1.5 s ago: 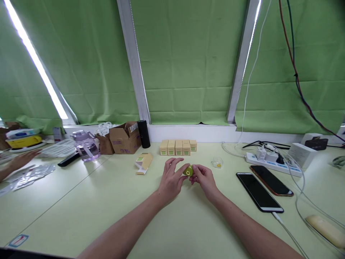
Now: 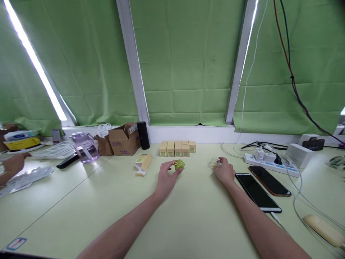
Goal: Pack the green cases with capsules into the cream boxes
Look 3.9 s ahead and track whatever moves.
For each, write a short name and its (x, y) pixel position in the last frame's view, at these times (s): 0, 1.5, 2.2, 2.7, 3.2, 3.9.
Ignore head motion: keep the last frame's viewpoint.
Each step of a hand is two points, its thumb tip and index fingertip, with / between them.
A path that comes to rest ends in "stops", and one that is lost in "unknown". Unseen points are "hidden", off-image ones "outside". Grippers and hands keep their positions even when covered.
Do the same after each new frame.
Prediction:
green and white case: (180, 165) (180, 164) (180, 165) (182, 166) (182, 169) (184, 171)
clear plastic cover with yellow capsule: (215, 164) (188, 172) (186, 172) (186, 173) stops
left hand: (181, 168)/(178, 163) (180, 165)/(180, 164) (182, 166)/(181, 166) (183, 168)/(182, 167) (184, 170)/(184, 169) (184, 169)/(182, 167)
right hand: (215, 166)/(218, 158) (191, 175)/(191, 165) (189, 173)/(189, 166) (189, 173)/(190, 165) (187, 176)/(187, 168) (184, 178)/(187, 167)

